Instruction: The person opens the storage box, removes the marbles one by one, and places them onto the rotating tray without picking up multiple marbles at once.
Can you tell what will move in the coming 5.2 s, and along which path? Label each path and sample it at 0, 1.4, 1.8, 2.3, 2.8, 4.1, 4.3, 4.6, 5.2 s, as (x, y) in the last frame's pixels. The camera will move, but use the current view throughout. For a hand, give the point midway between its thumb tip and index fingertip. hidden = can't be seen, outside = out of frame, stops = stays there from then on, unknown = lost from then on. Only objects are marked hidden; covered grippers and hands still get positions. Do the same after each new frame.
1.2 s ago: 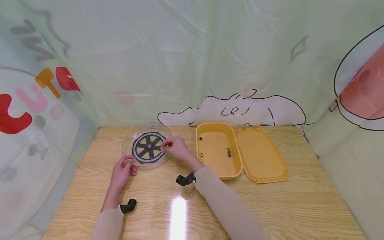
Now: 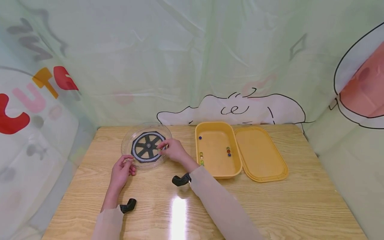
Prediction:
yellow-green glass marble: (158, 151) (149, 158) stops
right hand: (167, 150) (168, 145) (176, 135) (199, 127) (208, 134) (208, 139) (208, 139) (209, 137) (210, 134)

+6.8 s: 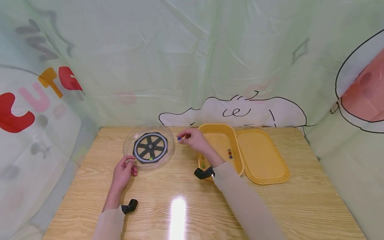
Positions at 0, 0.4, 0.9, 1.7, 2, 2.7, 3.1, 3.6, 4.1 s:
blue glass marble: (179, 139) (169, 145) (161, 151) (160, 154) (160, 155) (157, 162) stops
right hand: (187, 139) (177, 146) (169, 152) (169, 155) (169, 155) (169, 153) (169, 148) (186, 136) (206, 137)

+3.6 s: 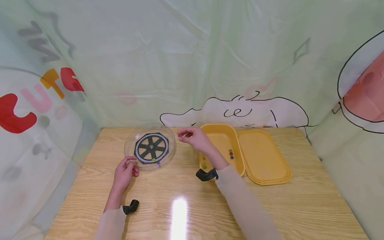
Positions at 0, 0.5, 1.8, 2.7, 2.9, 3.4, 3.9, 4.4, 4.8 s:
yellow-green glass marble: (204, 156) (204, 156) (204, 156) (204, 155) (204, 155) (204, 154) (204, 151) (201, 147) (193, 147)
right hand: (187, 137) (207, 138) (213, 155) (213, 156) (214, 156) (213, 154) (214, 151) (209, 148) (202, 149)

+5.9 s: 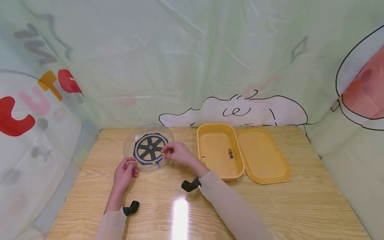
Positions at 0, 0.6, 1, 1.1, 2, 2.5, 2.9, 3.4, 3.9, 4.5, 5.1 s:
yellow-green glass marble: (163, 154) (158, 156) (157, 157) (157, 157) hidden hidden hidden hidden (157, 144) stops
right hand: (172, 155) (166, 156) (166, 156) (166, 156) (166, 155) (166, 153) (170, 148) (188, 141) (207, 140) (210, 149) (212, 158)

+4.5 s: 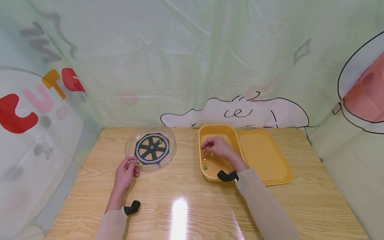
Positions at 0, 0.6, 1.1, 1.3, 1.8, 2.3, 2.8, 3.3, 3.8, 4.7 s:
clear amber glass marble: (205, 159) (205, 159) (204, 159) (204, 159) (205, 159) (205, 156) (205, 151) (203, 149) (191, 150) (164, 156)
right hand: (211, 150) (213, 159) (213, 159) (213, 159) (213, 159) (213, 156) (214, 151) (212, 150) (199, 150) (172, 155)

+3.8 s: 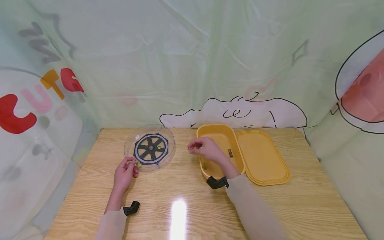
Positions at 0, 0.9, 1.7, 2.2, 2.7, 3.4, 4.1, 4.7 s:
clear amber glass marble: (190, 150) (163, 156) (161, 158) hidden hidden hidden hidden hidden
right hand: (198, 150) (171, 155) (170, 157) (170, 157) (174, 150) (197, 141) (210, 148) (212, 160)

